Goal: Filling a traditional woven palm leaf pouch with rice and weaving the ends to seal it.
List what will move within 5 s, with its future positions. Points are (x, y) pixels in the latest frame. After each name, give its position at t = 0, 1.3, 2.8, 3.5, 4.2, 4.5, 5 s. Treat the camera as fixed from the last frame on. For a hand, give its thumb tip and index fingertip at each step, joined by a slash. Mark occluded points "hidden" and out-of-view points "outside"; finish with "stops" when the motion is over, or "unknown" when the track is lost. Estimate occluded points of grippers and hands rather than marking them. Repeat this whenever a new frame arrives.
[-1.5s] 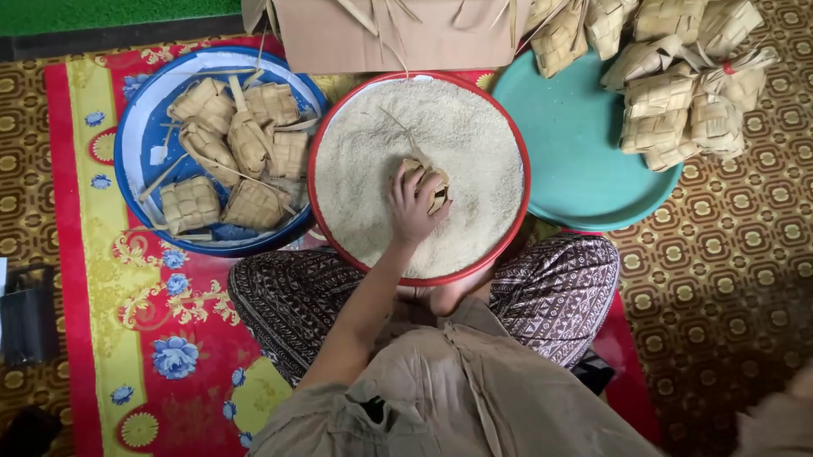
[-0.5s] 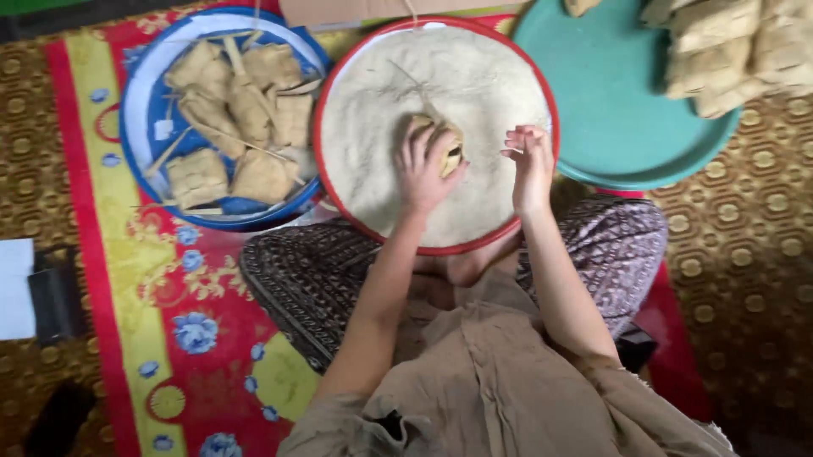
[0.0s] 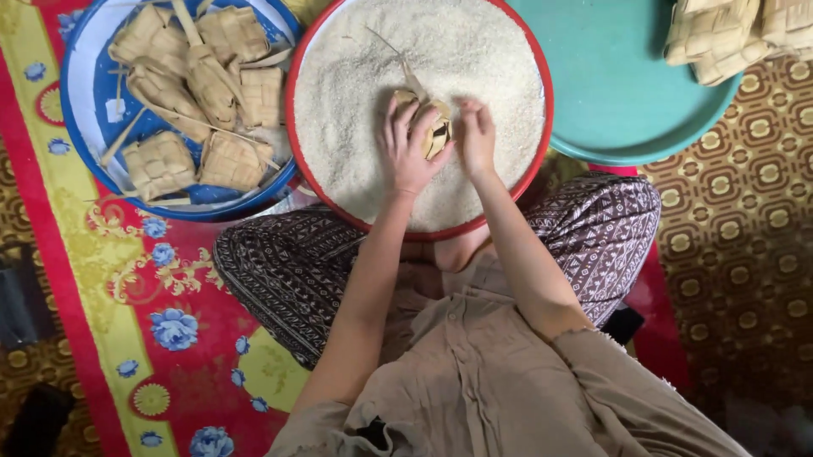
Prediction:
right hand: (467, 108)/(462, 106) (482, 102)/(476, 101) (477, 81)/(454, 95) (496, 111)/(489, 110) (485, 84)/(468, 91) (483, 104)/(475, 103) (483, 81)/(465, 89)

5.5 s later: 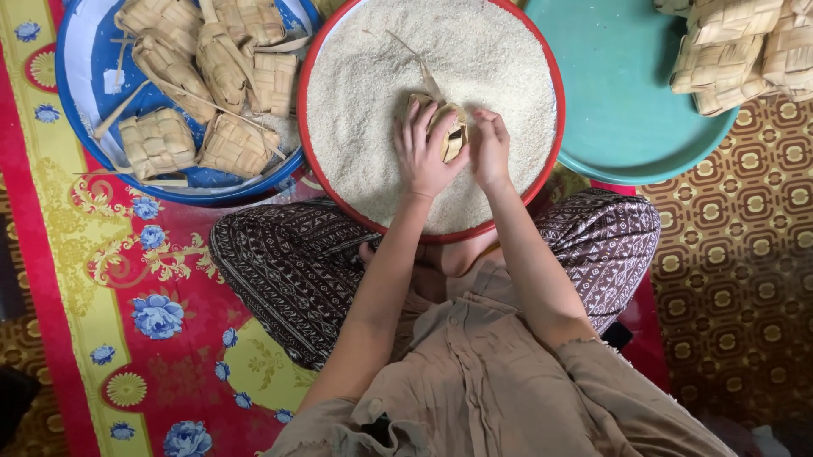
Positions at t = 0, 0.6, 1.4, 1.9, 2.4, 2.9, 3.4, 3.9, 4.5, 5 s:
right hand: (485, 109)/(474, 107) (499, 87)/(481, 101) (517, 97)/(502, 99) (486, 113)/(481, 108) (511, 101)/(498, 102) (482, 113)/(479, 109) (513, 100)/(501, 101) (476, 116)/(471, 114) (489, 102)/(468, 110) (479, 124)/(473, 116)

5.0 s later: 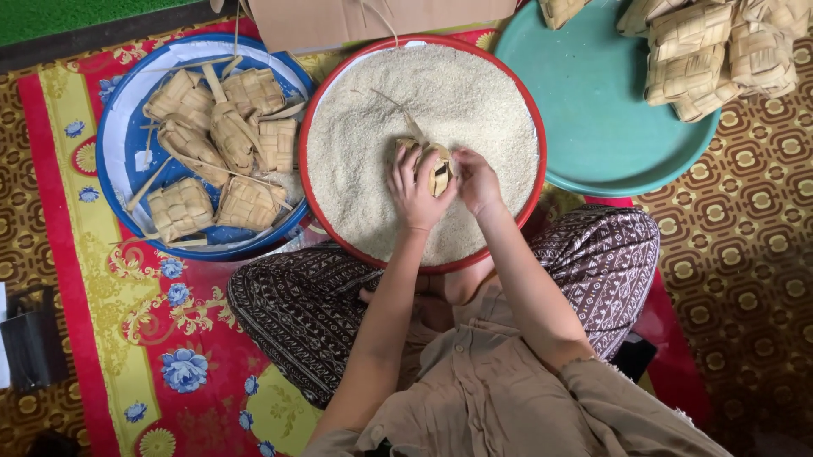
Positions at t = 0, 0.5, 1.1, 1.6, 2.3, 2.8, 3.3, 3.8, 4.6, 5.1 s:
woven palm leaf pouch: (427, 165) (426, 165) (429, 162) (429, 162) (430, 157) (427, 158) (428, 161) (428, 159) (417, 144) (414, 143)
left hand: (455, 170)/(439, 147) (458, 173)/(439, 149) (456, 171)/(441, 146) (457, 169)/(439, 145) (458, 166)/(442, 142) (457, 167)/(440, 143) (455, 168)/(440, 143) (459, 169)/(440, 143) (448, 153)/(428, 126) (446, 152)/(426, 124)
right hand: (464, 150)/(459, 143) (461, 134)/(445, 140) (481, 145)/(476, 142) (455, 132)/(441, 139) (493, 131)/(484, 131) (478, 120)/(457, 127) (488, 142)/(479, 138) (458, 136)/(445, 139) (431, 232)/(450, 175) (443, 198)/(450, 150)

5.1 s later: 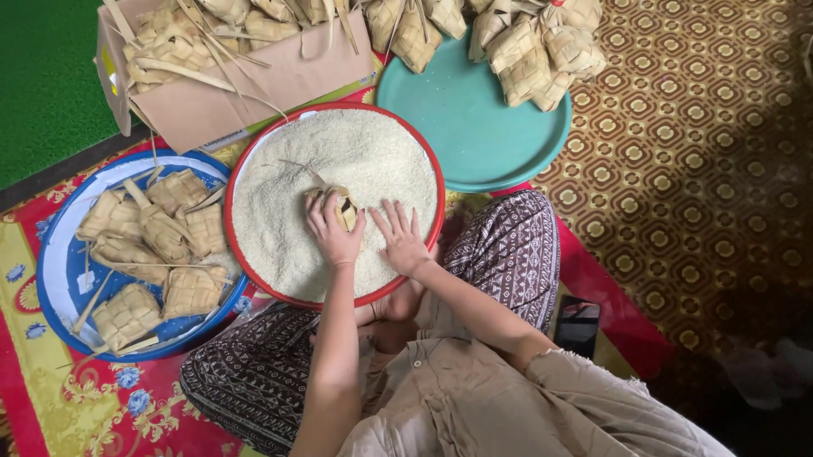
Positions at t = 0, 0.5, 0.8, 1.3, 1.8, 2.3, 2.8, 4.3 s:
right hand: (378, 249)/(370, 205) (390, 225)/(373, 196) (379, 215)/(384, 194) (380, 212)/(377, 200) (382, 190)/(381, 189) (402, 165)/(396, 185) (383, 178)/(368, 179) (398, 172)/(390, 176)

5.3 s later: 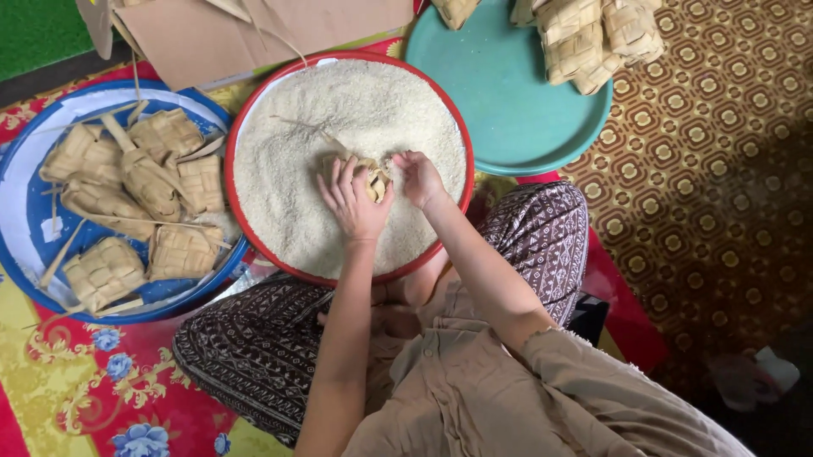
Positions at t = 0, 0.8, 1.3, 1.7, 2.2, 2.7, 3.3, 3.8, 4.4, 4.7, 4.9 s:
right hand: (409, 149)/(403, 149) (378, 150)/(375, 149) (400, 129)/(388, 135) (378, 141)/(369, 143) (405, 143)/(394, 143) (384, 150)/(372, 150) (409, 133)/(399, 136) (392, 139)/(384, 144) (415, 132)/(403, 136) (373, 139)/(361, 154) (403, 133)/(390, 139)

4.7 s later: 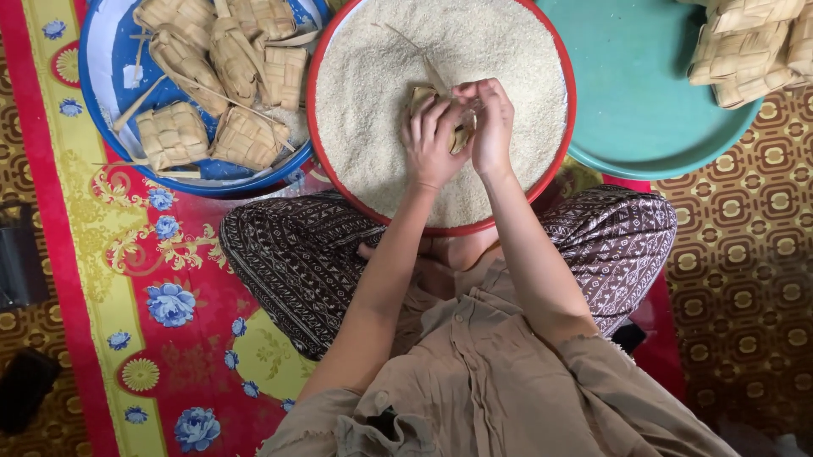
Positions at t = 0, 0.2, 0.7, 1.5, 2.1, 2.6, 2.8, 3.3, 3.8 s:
right hand: (491, 83)/(469, 96) (520, 89)/(502, 91) (528, 108)/(512, 105) (506, 81)/(481, 97) (521, 100)/(507, 105) (535, 75)/(514, 106) (508, 73)/(487, 110) (520, 97)/(506, 102) (508, 80)/(492, 96)

